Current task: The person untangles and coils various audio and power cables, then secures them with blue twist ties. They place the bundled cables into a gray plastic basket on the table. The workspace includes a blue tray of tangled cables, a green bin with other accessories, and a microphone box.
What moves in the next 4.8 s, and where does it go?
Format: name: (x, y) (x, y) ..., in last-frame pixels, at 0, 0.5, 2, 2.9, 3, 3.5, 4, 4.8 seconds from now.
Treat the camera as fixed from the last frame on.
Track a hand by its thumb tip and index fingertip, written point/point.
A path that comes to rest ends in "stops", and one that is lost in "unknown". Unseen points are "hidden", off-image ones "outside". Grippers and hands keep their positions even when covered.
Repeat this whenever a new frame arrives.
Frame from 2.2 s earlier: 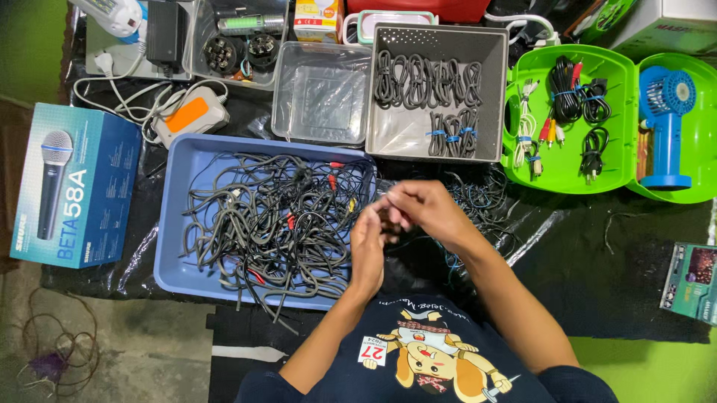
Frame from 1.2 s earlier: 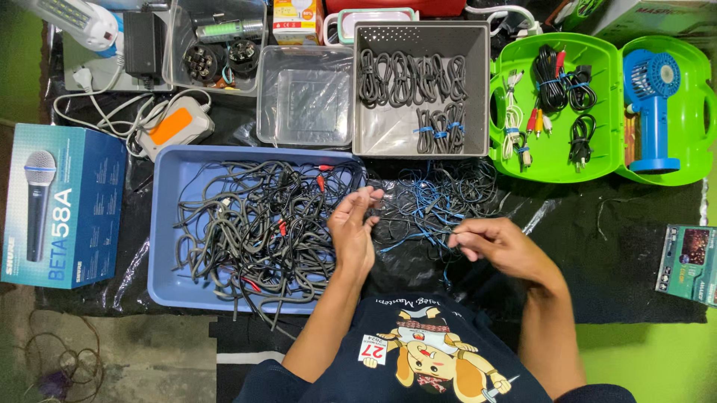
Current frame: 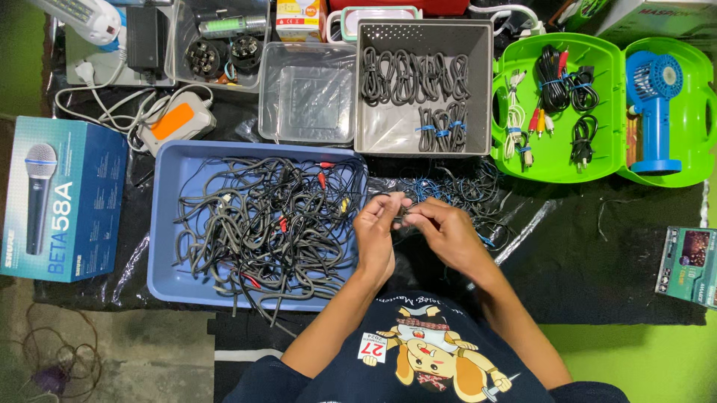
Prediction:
thin black cable with red plugs: (404, 213) (419, 210) (407, 213) (433, 207) (442, 207) (472, 204) (417, 210) (433, 212)
left hand: (394, 198)/(403, 199) (379, 193)/(388, 196) (394, 200)/(397, 199) (396, 201)/(398, 198) (392, 200)/(395, 198) (383, 199)/(386, 200) (393, 201)/(397, 202) (382, 197)/(389, 196)
right hand: (411, 219)/(408, 218) (454, 215)/(449, 226) (415, 214)/(410, 218) (464, 186)/(454, 191) (474, 184)/(464, 190) (512, 180)/(499, 187) (412, 211)/(414, 215) (434, 203)/(428, 215)

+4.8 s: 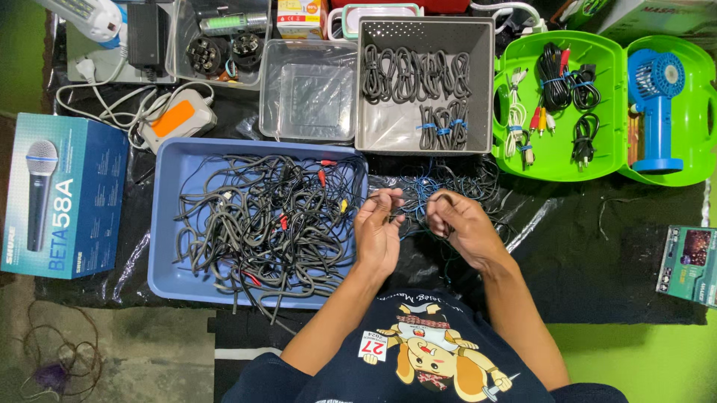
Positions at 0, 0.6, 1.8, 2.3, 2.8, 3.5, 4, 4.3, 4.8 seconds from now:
thin black cable with red plugs: (435, 210) (468, 204) (441, 214) (477, 208) (440, 213) (481, 208) (437, 212) (447, 210) (440, 132)
left hand: (384, 195)/(390, 194) (383, 196)/(389, 195) (384, 197)/(390, 196) (384, 197)/(390, 195) (397, 202)/(404, 200) (389, 197)/(394, 194) (389, 199)/(395, 196) (374, 195)/(381, 193) (370, 194)/(372, 188)
right hand: (436, 201)/(429, 214) (501, 178)/(487, 185) (442, 197)/(435, 201) (505, 172)/(494, 177) (422, 218)/(425, 214) (516, 168)/(498, 182) (417, 218)/(424, 210) (433, 217)/(432, 209) (443, 131)/(435, 120)

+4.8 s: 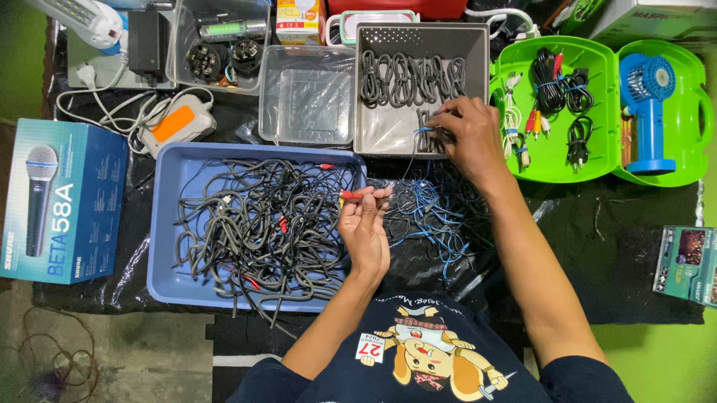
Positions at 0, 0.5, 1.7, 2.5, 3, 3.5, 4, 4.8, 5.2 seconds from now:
thin black cable with red plugs: (437, 137) (431, 136) (439, 138) (437, 136) (433, 138) (430, 141) (424, 143) (421, 147) (421, 150)
left hand: (368, 197)/(370, 192) (370, 197)/(373, 191) (405, 187)/(415, 183) (409, 186)/(419, 195) (399, 174)/(412, 171) (388, 170)/(403, 166) (371, 163)/(387, 168) (368, 159)/(382, 167) (393, 168)/(406, 179)
right hand: (440, 136)/(432, 124) (435, 165)/(418, 126) (430, 188)/(426, 184) (429, 178)/(427, 168) (420, 186)/(415, 168) (408, 193)/(405, 169) (396, 206)/(393, 189) (411, 200)/(417, 196) (417, 183)/(417, 177)

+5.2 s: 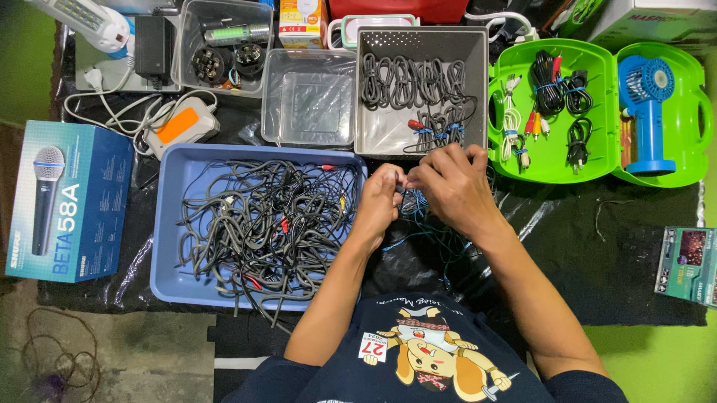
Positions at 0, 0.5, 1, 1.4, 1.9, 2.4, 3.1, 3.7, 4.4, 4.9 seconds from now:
thin black cable with red plugs: (419, 151) (417, 155) (412, 156) (405, 159) (394, 178) (373, 179) (396, 178) (418, 174) (396, 163) (383, 181)
left hand: (392, 169)/(404, 180) (408, 172)/(418, 184) (396, 168)/(405, 181) (389, 165)/(406, 163) (380, 160)/(391, 167) (340, 152)/(351, 156) (386, 157)/(395, 172) (414, 176)/(424, 182) (380, 153)/(394, 164) (363, 147)/(378, 158)
right hand: (416, 183)/(415, 177) (416, 175)/(418, 168) (423, 163)/(423, 154) (414, 182)/(407, 165) (406, 195)/(397, 175) (399, 204)/(395, 192) (404, 204)/(397, 195) (428, 171)/(422, 161) (417, 184)/(410, 163) (400, 201)/(392, 182)

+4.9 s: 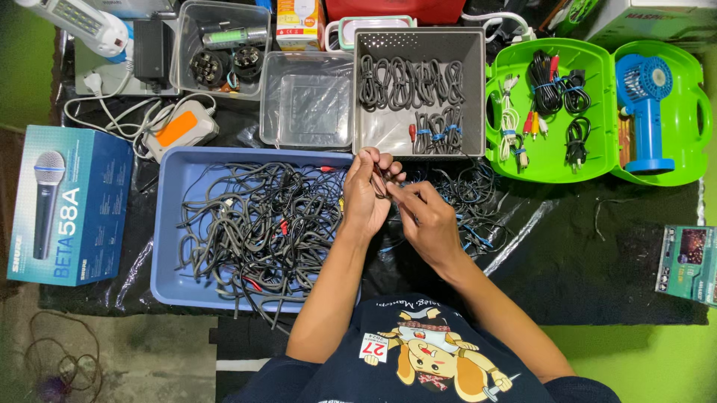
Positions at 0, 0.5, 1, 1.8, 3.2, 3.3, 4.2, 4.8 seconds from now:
thin black cable with red plugs: (380, 182) (369, 181) (392, 186) (422, 183) (369, 178) (367, 177) (403, 183) (408, 177)
left hand: (360, 149)/(375, 159) (340, 147)/(357, 154) (384, 155)/(392, 166) (432, 190)/(425, 199) (347, 150)/(364, 159) (344, 151)/(361, 160) (395, 159)/(409, 179) (420, 181)/(416, 191)
right hand: (398, 202)/(389, 183) (392, 215)/(393, 204) (398, 208)/(402, 204) (427, 168)/(428, 162) (394, 212)/(391, 199) (390, 214)/(393, 205) (411, 182)/(408, 172) (420, 171)/(424, 163)

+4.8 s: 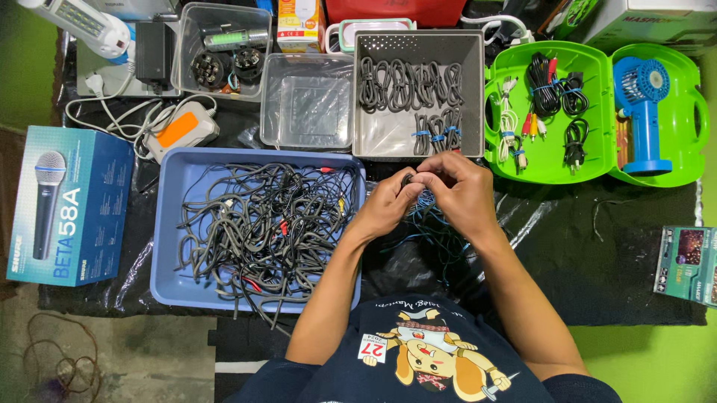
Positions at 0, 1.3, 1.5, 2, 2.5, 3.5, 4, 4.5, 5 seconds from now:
thin black cable with red plugs: (410, 180) (364, 179) (384, 185) (405, 193) (409, 188) (417, 195) (414, 203) (406, 204) (388, 176)
left hand: (422, 184)/(417, 194) (341, 150)/(360, 162) (370, 151)/(383, 170) (388, 165)/(411, 198) (385, 163)/(421, 167) (412, 188)/(425, 209) (416, 200)/(420, 211) (405, 193)/(415, 206) (382, 188)/(384, 193)
right hand: (422, 174)/(426, 167) (393, 234)/(390, 221) (397, 228)/(396, 220) (409, 184)/(408, 171) (410, 195)/(400, 168) (424, 180)/(416, 178) (418, 193)/(411, 191) (416, 191)/(408, 190) (437, 191)/(434, 180)

